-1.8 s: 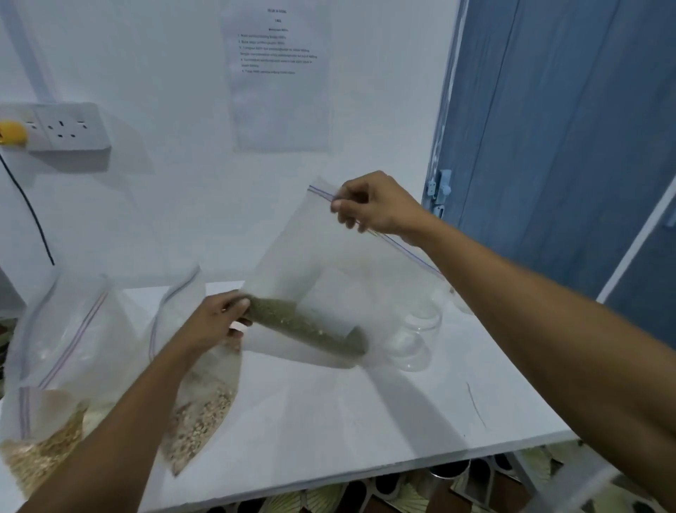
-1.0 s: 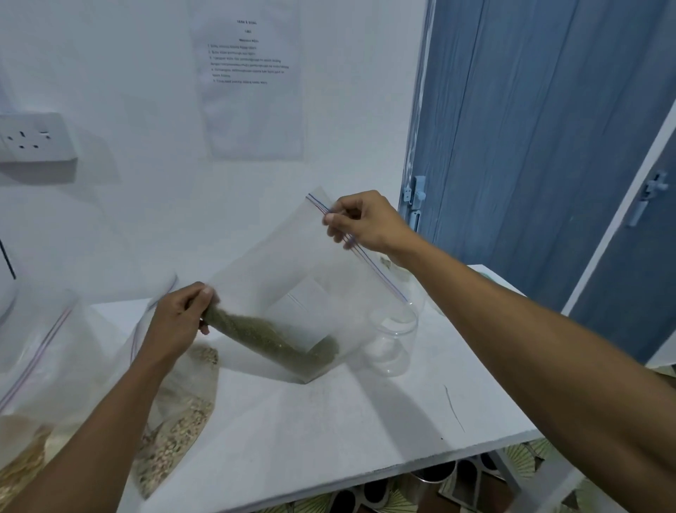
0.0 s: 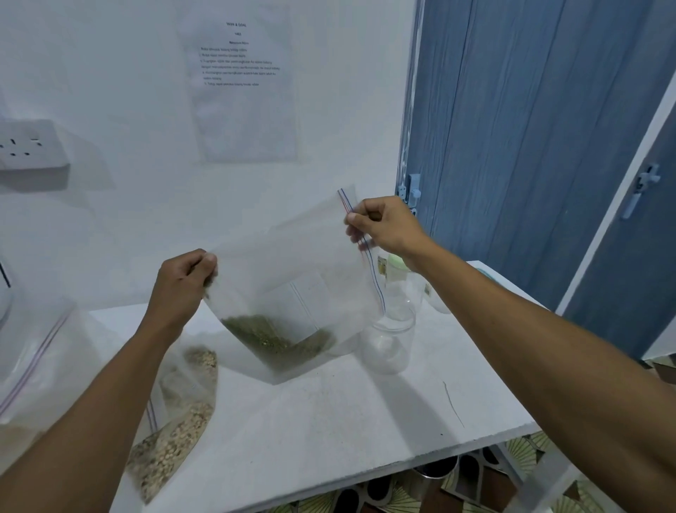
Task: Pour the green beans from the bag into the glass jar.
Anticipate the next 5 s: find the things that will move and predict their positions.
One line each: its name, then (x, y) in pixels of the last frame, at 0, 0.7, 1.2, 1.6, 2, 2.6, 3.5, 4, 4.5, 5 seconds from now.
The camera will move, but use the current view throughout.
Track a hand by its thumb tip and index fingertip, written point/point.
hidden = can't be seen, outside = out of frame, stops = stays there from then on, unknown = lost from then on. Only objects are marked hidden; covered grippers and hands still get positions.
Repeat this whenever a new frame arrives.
clear zip bag: (296, 283) (309, 273) (322, 265) (327, 260) (330, 262) (332, 255) (347, 246) (352, 246) (359, 247) (366, 246)
left hand: (213, 256)/(210, 281) (230, 219)/(220, 245) (253, 200)/(241, 223) (260, 191)/(251, 214) (267, 193)/(254, 209) (271, 172)/(266, 190) (297, 156)/(292, 175) (312, 155)/(306, 171) (325, 154)/(317, 170) (343, 152)/(334, 167)
right hand: (351, 218)/(349, 226) (373, 211)/(371, 221) (393, 209)/(392, 219) (399, 210)/(396, 218) (404, 208)/(399, 217) (410, 208)/(405, 218) (427, 214)/(421, 221) (433, 221)/(426, 230) (437, 225)/(431, 235) (441, 234)/(436, 243)

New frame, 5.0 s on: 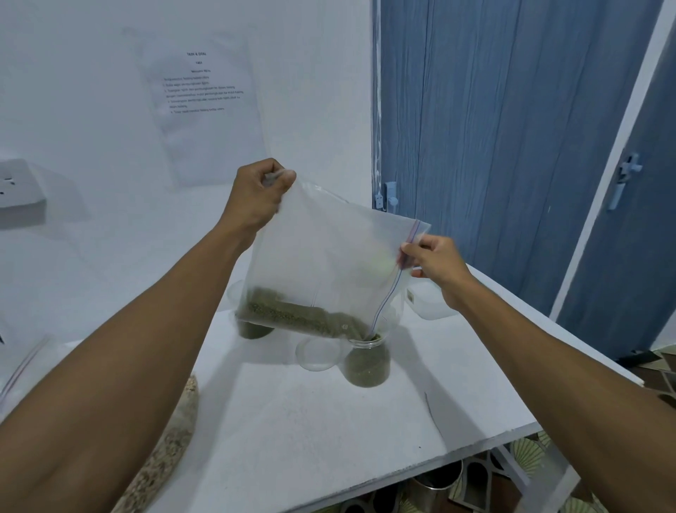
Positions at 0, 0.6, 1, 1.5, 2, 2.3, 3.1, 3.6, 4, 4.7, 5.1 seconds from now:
clear zip bag: (327, 261) (328, 258) (332, 260) (331, 260) (329, 280) (324, 284) (319, 260) (322, 268) (328, 269) (323, 254) (328, 251)
left hand: (294, 172)/(286, 187) (294, 164)/(287, 180) (298, 166)/(289, 185) (302, 171)/(293, 187) (278, 202)/(275, 221) (262, 203)/(258, 229) (276, 158)/(264, 182) (269, 211)/(277, 204) (261, 209)/(271, 219) (274, 178)/(279, 190) (282, 176)/(287, 186)
right hand: (404, 244)/(400, 253) (403, 239)/(399, 246) (391, 242)/(402, 234) (362, 215)/(364, 209) (362, 214)/(364, 221) (350, 213)/(352, 221) (384, 236)/(385, 238) (387, 242)/(390, 246) (386, 240)/(388, 245) (392, 228)/(394, 234) (397, 230)/(399, 237)

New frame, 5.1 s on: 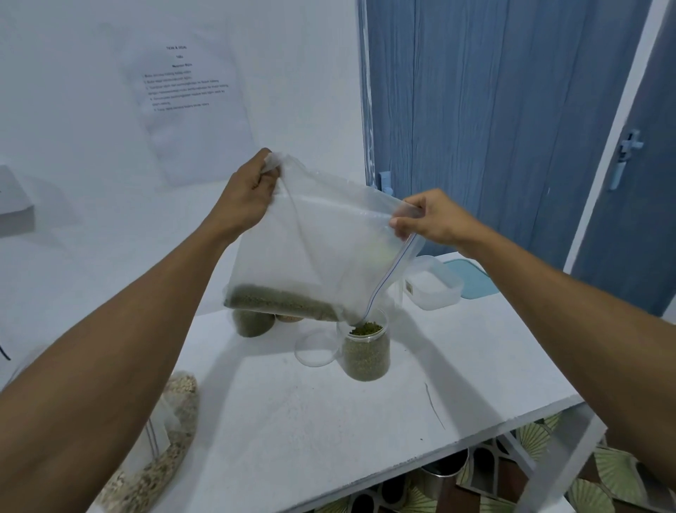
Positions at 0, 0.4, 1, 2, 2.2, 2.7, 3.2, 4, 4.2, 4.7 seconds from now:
clear zip bag: (319, 245) (319, 245) (330, 246) (348, 240) (349, 240) (358, 240) (366, 232) (372, 231) (369, 232) (350, 230)
left hand: (268, 171)/(273, 181) (275, 168)/(276, 178) (294, 165)/(286, 173) (325, 151)/(319, 152) (328, 157)/(324, 145) (341, 160)/(338, 135) (315, 220)/(314, 188) (290, 213)/(302, 201) (291, 220)/(301, 206) (300, 222)/(292, 211)
right hand: (389, 221)/(392, 228) (393, 224)/(395, 232) (401, 229)/(405, 236) (416, 236)/(418, 243) (417, 236)/(419, 243) (423, 238)/(424, 239) (424, 226)/(423, 235) (432, 224)/(438, 242) (429, 223)/(434, 240) (403, 216)/(410, 228)

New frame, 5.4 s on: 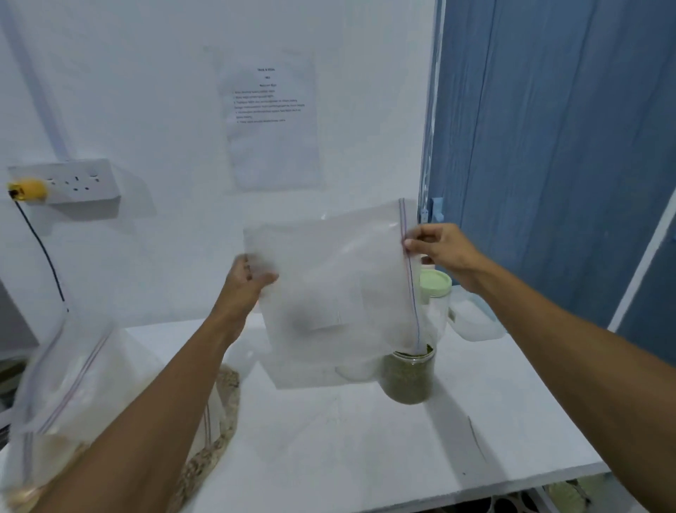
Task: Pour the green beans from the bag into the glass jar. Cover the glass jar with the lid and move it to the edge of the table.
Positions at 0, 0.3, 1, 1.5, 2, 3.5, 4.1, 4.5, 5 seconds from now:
clear zip bag: (338, 286) (347, 331) (317, 374) (316, 382) (318, 371) (544, 393) (542, 403) (544, 410) (545, 403)
left hand: (275, 274)/(267, 260) (299, 230)/(297, 225) (260, 287)/(263, 289) (290, 306)/(291, 306) (275, 296)/(272, 306) (497, 373)/(482, 348) (532, 402)/(493, 387) (505, 369)/(480, 369) (510, 368)/(475, 350)
right hand: (405, 246)/(403, 245) (348, 254)/(342, 259) (344, 303)/(347, 306) (345, 304)/(350, 310) (382, 288)/(401, 301) (571, 374)/(567, 353) (555, 382)/(546, 354) (533, 330)/(534, 331) (510, 309)/(514, 315)

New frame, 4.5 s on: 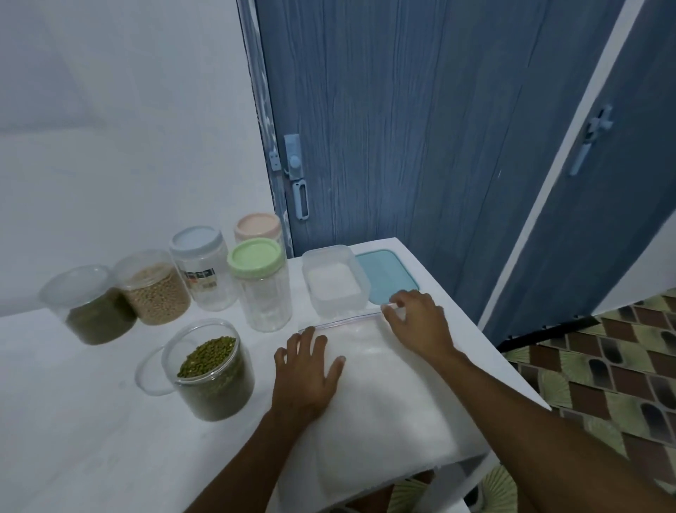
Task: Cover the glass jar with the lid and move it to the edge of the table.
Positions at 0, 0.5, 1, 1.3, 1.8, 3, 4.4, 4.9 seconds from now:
clear zip bag: (380, 402) (382, 395) (387, 393) (387, 392) (391, 390) (385, 390) stops
clear glass jar: (210, 371) (210, 371) (210, 371) (210, 371) (210, 371) (210, 371) (237, 377) (248, 378)
clear round jar lid: (156, 371) (156, 371) (156, 371) (156, 371) (156, 371) (156, 371) (182, 350) (208, 362)
clear rectangular plastic container: (336, 279) (334, 276) (338, 309) stops
teal rectangular lid: (387, 274) (387, 274) (387, 274) (382, 276) (391, 260) (397, 306) stops
left hand: (343, 359)/(326, 354) (349, 356)/(326, 331) (336, 342)/(319, 313) (332, 343)/(319, 340) (334, 340)/(319, 338) (317, 381)/(303, 351) (175, 364)/(188, 320) (187, 407)/(220, 377)
right hand: (384, 305)/(391, 304) (367, 279)/(370, 286) (381, 301)/(387, 317) (391, 293)/(412, 279) (418, 259)/(415, 255) (367, 330)/(362, 313) (178, 441)/(219, 367) (186, 442)/(229, 374)

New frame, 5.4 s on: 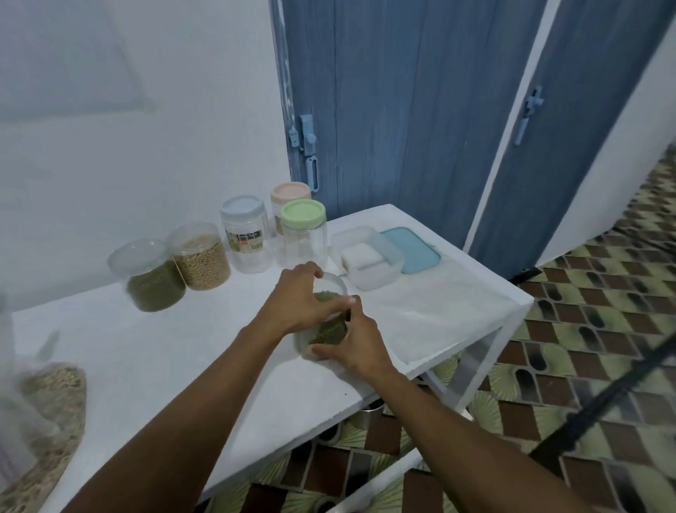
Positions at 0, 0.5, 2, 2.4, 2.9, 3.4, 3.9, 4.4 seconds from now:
clear glass jar: (323, 323) (339, 319) (223, 315) (223, 315) (223, 315) (239, 316) (254, 317) (250, 320)
clear round jar lid: (325, 290) (342, 290) (217, 292) (217, 292) (225, 290) (233, 288) (242, 287) (232, 292)
left hand: (352, 299)/(323, 274) (369, 305)/(342, 276) (290, 303)/(281, 277) (383, 333)/(368, 310) (437, 347)/(413, 330) (284, 300)/(267, 280) (259, 297)/(220, 274) (246, 305)/(219, 275)
right hand: (308, 350)/(336, 306) (322, 352)/(348, 301) (325, 332)/(329, 312) (454, 340)/(460, 321) (505, 378)/(507, 347) (363, 349)/(365, 321) (223, 356)/(245, 309) (215, 345)/(234, 295)

